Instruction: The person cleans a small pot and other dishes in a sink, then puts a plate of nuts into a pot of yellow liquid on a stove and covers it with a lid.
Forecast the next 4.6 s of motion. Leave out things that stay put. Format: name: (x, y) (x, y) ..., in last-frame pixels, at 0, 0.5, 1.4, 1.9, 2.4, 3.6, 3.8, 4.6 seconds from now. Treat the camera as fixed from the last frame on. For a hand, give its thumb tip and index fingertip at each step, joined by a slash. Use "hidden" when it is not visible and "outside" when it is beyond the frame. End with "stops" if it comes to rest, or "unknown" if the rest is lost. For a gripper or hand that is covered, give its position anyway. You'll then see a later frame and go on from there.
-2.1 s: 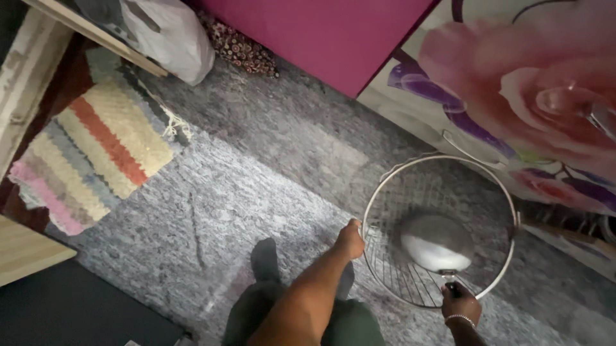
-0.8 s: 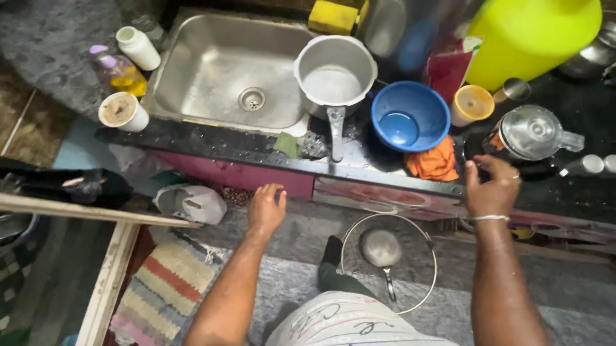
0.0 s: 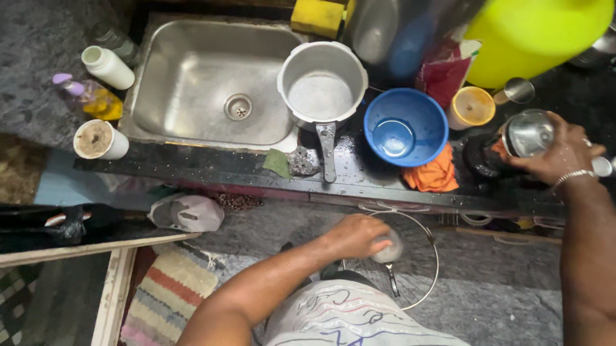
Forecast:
steel mixer jar with black base: (502, 149) (498, 197) (326, 320) (394, 300) (381, 274) (371, 281) stops
clear mixer jar lid: (529, 134) (562, 185) (389, 264) (437, 277) (412, 271) stops
left hand: (387, 245)/(385, 234) (416, 239)/(405, 197) (335, 337)/(286, 315) (412, 310)/(384, 283) (393, 287)/(377, 265) (461, 309)/(448, 297) (476, 297)/(465, 287) outside
right hand: (508, 165)/(550, 119) (516, 224)/(561, 165) (380, 291)/(400, 250) (437, 296)/(443, 260) (418, 292)/(407, 261) (548, 232)/(556, 222) (556, 201)/(561, 191) (470, 269)/(471, 263)

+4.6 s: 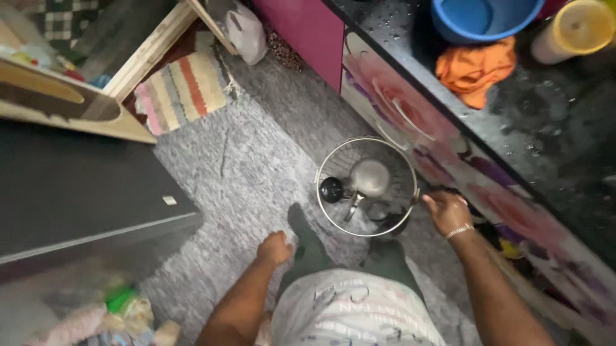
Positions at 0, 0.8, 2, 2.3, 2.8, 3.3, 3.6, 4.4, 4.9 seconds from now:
round steel wire basket: (367, 186) (370, 187) (175, 125) (160, 92) (155, 95) (189, 130) (184, 142) (259, 166) (271, 156)
left hand: (290, 245)/(283, 237) (324, 188)/(315, 179) (108, 186)/(99, 180) (91, 146)/(88, 140) (88, 168)/(81, 165) (112, 182)/(111, 176) (103, 181)/(103, 175) (208, 200)/(205, 198) (228, 187)/(229, 188)
right hand: (424, 199)/(430, 198) (416, 207)/(414, 213) (240, 73)/(249, 81) (229, 40)/(241, 57) (226, 31)/(242, 47) (258, 92)/(268, 108) (258, 111)/(272, 120) (316, 151)/(321, 150) (313, 154)/(319, 149)

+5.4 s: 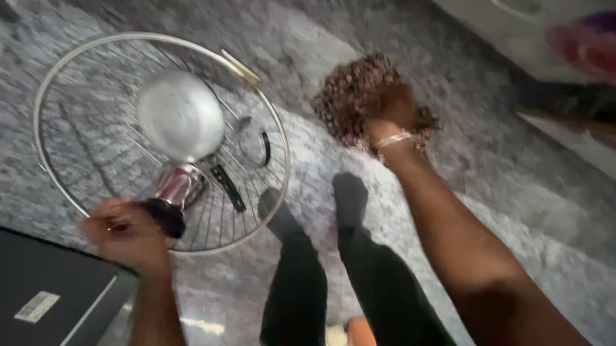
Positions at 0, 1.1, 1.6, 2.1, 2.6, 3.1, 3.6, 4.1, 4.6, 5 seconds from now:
round steel wire basket: (162, 144) (162, 144) (162, 144) (162, 144) (162, 144) (162, 144) (181, 144) (389, 119) (408, 133) (408, 133)
dark floral cloth: (368, 102) (589, 86) (370, 131) (360, 126) (353, 123) (361, 99) stops
left hand: (120, 207)/(123, 211) (497, 59)/(503, 64) (336, 212)/(330, 203) (315, 136)/(313, 130) (310, 188)/(303, 183) (259, 240)/(236, 230) (163, 249)/(159, 237) (284, 197)/(274, 179) (316, 185)/(305, 163) (358, 328)/(333, 293)
right hand: (374, 102)/(373, 97) (563, 222)/(570, 220) (466, 262)/(467, 250) (430, 136)/(436, 135) (416, 121)/(420, 120) (379, 152)/(377, 151) (298, 140)/(295, 133) (471, 196)/(460, 192) (462, 202)/(471, 198) outside/(525, 331)

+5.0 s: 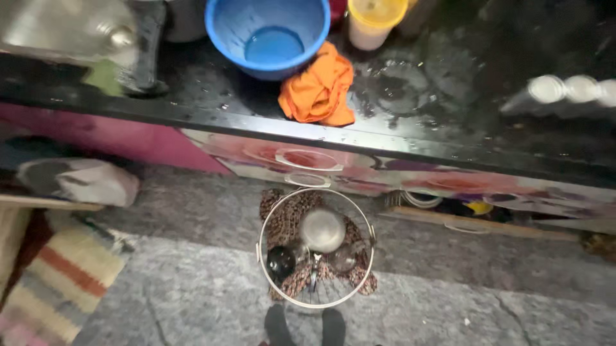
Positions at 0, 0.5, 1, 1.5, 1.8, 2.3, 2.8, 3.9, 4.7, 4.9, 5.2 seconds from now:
left hand: (285, 341)/(274, 330) (199, 323)/(187, 322) (96, 233)/(91, 232) (114, 227)/(110, 226) (64, 135)/(62, 134) (47, 55)/(47, 57) (14, 42)/(11, 45) outside outside outside outside
right hand: (376, 327)/(381, 323) (377, 261)/(384, 267) (228, 151)/(247, 150) (271, 186)/(283, 187) (246, 152)/(259, 155) (56, 62)/(76, 69) (0, 33)/(14, 28) outside outside outside outside

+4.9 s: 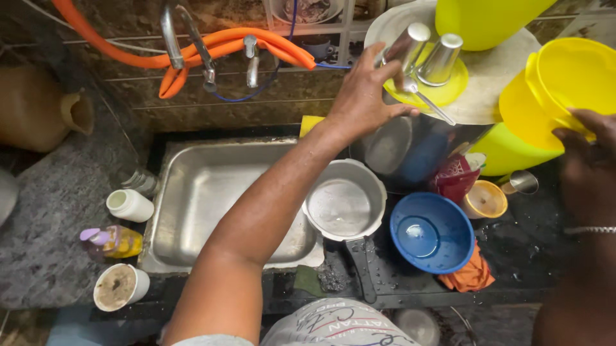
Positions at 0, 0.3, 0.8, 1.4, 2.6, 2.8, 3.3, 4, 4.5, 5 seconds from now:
round steel wire basket: (422, 330) (422, 330) (422, 330) (422, 330) (422, 330) (422, 330) (422, 330) (422, 330) (422, 330) (421, 345)
yellow plastic container: (563, 93) (563, 100) (510, 143) outside outside stops
small yellow-green plate: (426, 79) (418, 79) (334, 159) outside outside outside outside outside (390, 337) (385, 337)
small steel cup: (440, 60) (440, 60) (440, 60) (440, 60) (440, 60) outside (392, 345) (392, 345) hidden hidden
steel spoon: (427, 101) (427, 101) (427, 101) (427, 101) (427, 101) (427, 101) (427, 101) outside (456, 339) outside
left hand: (414, 118)/(397, 83) (400, 113)/(390, 95) (327, 214)/(314, 204) outside outside outside outside outside outside outside
right hand: (560, 138)/(572, 127) (561, 143)/(569, 132) (542, 199)/(539, 187) outside outside outside (397, 335)/(401, 327) outside outside outside

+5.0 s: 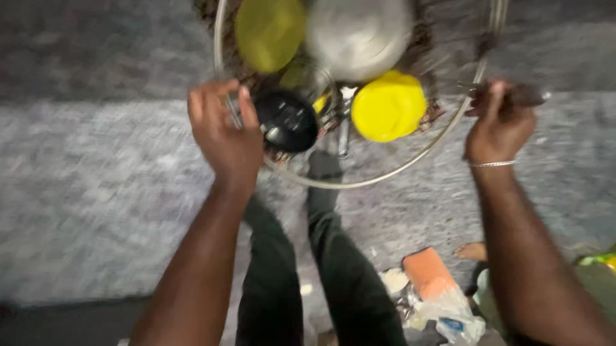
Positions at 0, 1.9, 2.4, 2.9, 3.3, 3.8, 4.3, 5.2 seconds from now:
round steel wire basket: (356, 56) (351, 50) (354, 53) (356, 80) stops
left hand: (243, 93)/(236, 88) (239, 136)/(234, 132) (238, 136)/(232, 129) (239, 145)/(228, 140) outside unknown

